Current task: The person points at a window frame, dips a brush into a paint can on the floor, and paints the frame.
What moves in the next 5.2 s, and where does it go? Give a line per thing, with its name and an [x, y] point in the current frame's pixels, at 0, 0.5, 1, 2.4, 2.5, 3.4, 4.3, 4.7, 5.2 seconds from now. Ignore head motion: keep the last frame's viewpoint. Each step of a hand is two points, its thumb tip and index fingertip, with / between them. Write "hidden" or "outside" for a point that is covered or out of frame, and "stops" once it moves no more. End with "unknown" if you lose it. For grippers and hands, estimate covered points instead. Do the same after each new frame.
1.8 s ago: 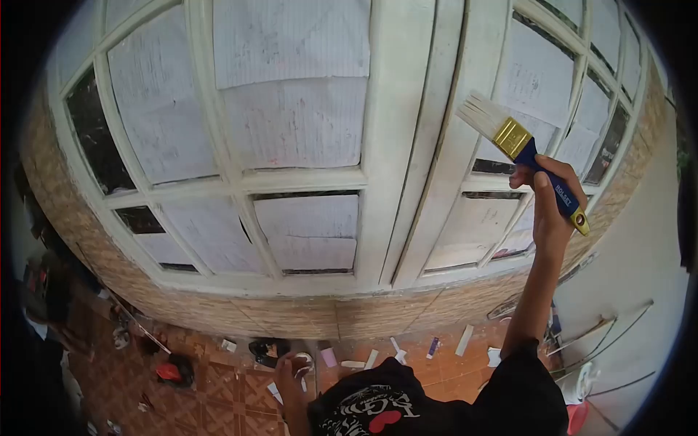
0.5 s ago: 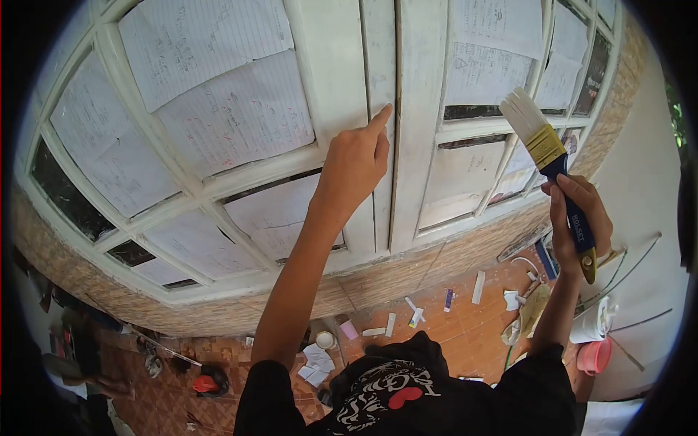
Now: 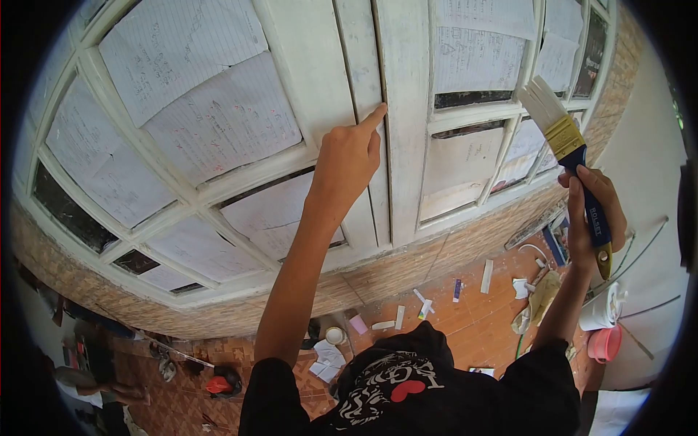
blue-handled paintbrush: [573, 156] [578, 161] hidden [591, 180] [591, 182] [594, 193] [497, 176] [487, 161] [537, 166]
left hand: [369, 133]/[382, 108] [370, 135]/[381, 110] [372, 133]/[381, 111] [364, 128]/[373, 116] [364, 127]/[372, 118] [371, 127]/[377, 116] [318, 339]/[315, 340] [299, 358]/[297, 358] [299, 328]/[301, 323]

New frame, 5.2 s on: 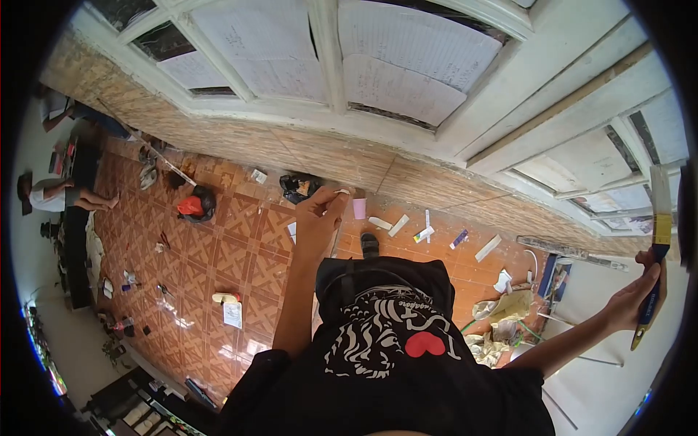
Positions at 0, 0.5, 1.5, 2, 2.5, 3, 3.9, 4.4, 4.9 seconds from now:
blue-handled paintbrush: [660, 250] [648, 186] [658, 225] [655, 187] [661, 121] [666, 127] [671, 164] [674, 157] hidden
left hand: [345, 197]/[349, 192] [263, 223]/[266, 225] [333, 196]/[339, 195] [406, 201]/[403, 204] [406, 190]/[389, 190] [423, 194]/[419, 190] [392, 208]/[384, 205] unknown
right hand: [656, 268]/[658, 251] [648, 210]/[645, 191] [655, 246]/[664, 236] [654, 211]/[665, 197] unknown

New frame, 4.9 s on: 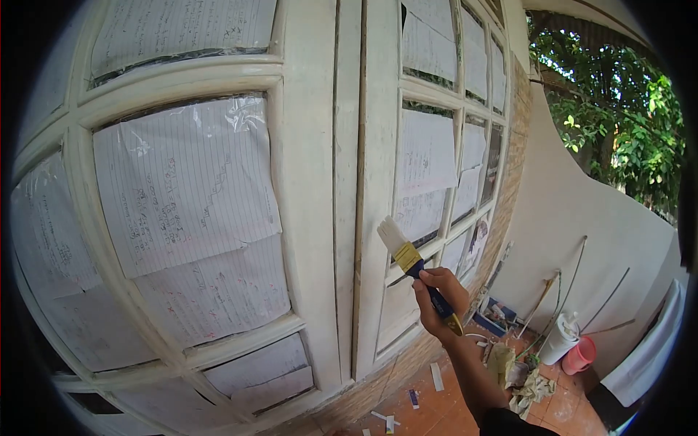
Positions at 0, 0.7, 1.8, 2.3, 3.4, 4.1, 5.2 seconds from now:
blue-handled paintbrush: [416, 268] [400, 306] [388, 333] [385, 341] [381, 365] [395, 332] [440, 408]
left hand: [345, 434]/[345, 428] outside/[343, 434] outside/[353, 435] [339, 435]/[338, 434] outside [333, 429]/outside [364, 398]/[352, 381]
right hand: [413, 285]/[418, 279] [405, 314]/[406, 311] [394, 338]/[393, 334] [388, 349]/[389, 344] [385, 373]/[385, 368] [397, 344]/[398, 339] [440, 411]/[442, 410]

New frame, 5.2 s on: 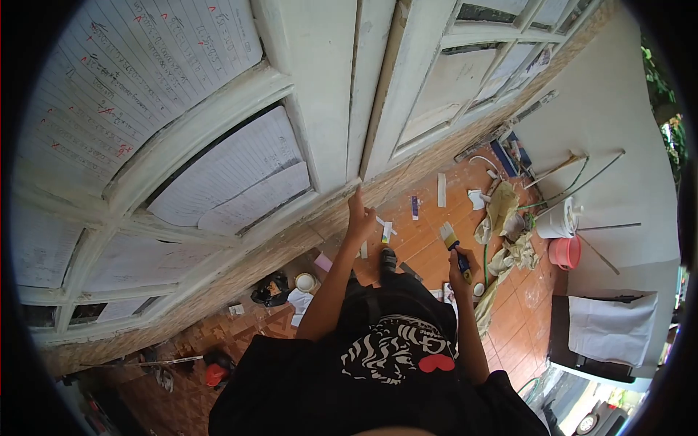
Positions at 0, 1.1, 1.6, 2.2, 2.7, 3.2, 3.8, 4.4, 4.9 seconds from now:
blue-handled paintbrush: [455, 247] [463, 242] [478, 228] [482, 221] [485, 226] [487, 233] [505, 243] [510, 231] [515, 232]
left hand: [370, 208]/[358, 184] [375, 210]/[363, 183] [377, 211]/[363, 183] [375, 205]/[361, 182] [375, 202]/[358, 178] [378, 203]/[358, 179] [381, 198]/[366, 182] stops
right hand: [454, 251]/[456, 250] [464, 245]/[466, 243] [478, 231]/[479, 229] [484, 223]/[486, 223] [486, 229]/[488, 228] [486, 235]/[489, 235] [506, 247]/[507, 246] [511, 235]/[512, 234] [516, 234]/[517, 234]

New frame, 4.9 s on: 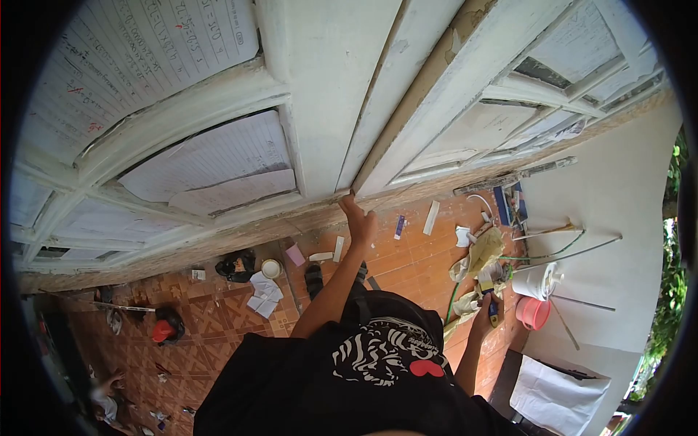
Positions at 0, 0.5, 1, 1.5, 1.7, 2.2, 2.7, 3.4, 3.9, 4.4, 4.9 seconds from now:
blue-handled paintbrush: [489, 292] [495, 288] [488, 281] [425, 255] [413, 251] [411, 235] [416, 250] [641, 261] hidden [619, 32] [348, 245]
left hand: [367, 215]/[356, 197] [370, 215]/[349, 189] [371, 217]/[349, 194] [316, 286]/[316, 288] [303, 304]/[300, 308] [310, 301]/[312, 300] [313, 304]/[310, 300] [266, 322]/[265, 331] [261, 323]/[263, 323] [267, 321]/[268, 318] [274, 326]/[270, 324]
right hand: [489, 295]/[490, 294] [496, 291]/[497, 290] [488, 282]/[490, 282] [429, 257]/[429, 255] [417, 251]/[416, 250] [417, 237]/[416, 235] [424, 251]/[421, 247] [617, 285]/[640, 281] unknown

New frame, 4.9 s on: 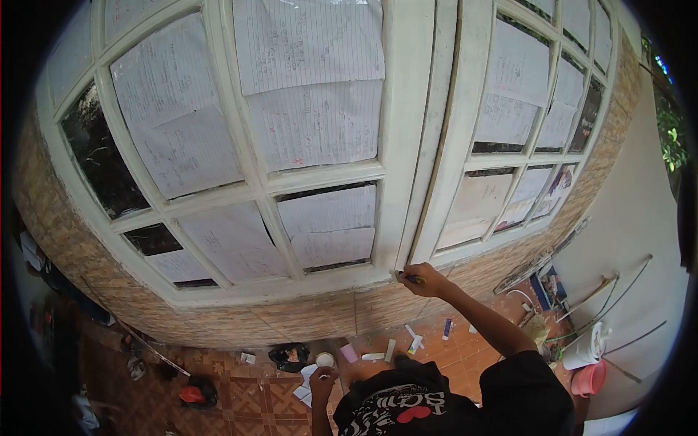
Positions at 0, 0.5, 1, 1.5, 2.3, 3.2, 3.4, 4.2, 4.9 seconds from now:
blue-handled paintbrush: [408, 277] [456, 104] [403, 295] [454, 52] [431, 166] [397, 320] [383, 338] [425, 346] [369, 410]
left hand: [336, 372]/[333, 371] [336, 382]/[334, 381] [337, 381]/[337, 380] [333, 370]/[333, 372] [326, 369]/[327, 374] [320, 374]/[324, 381] [321, 386]/[331, 394] [383, 426]/[396, 425] outside
right hand: [403, 277]/[406, 275] [456, 124]/[459, 119] [397, 291]/[400, 291] [453, 75]/[458, 71] [437, 162]/[440, 176] [394, 317]/[400, 323] [375, 334]/[382, 339] [421, 340]/[417, 350] [371, 403]/[370, 412]

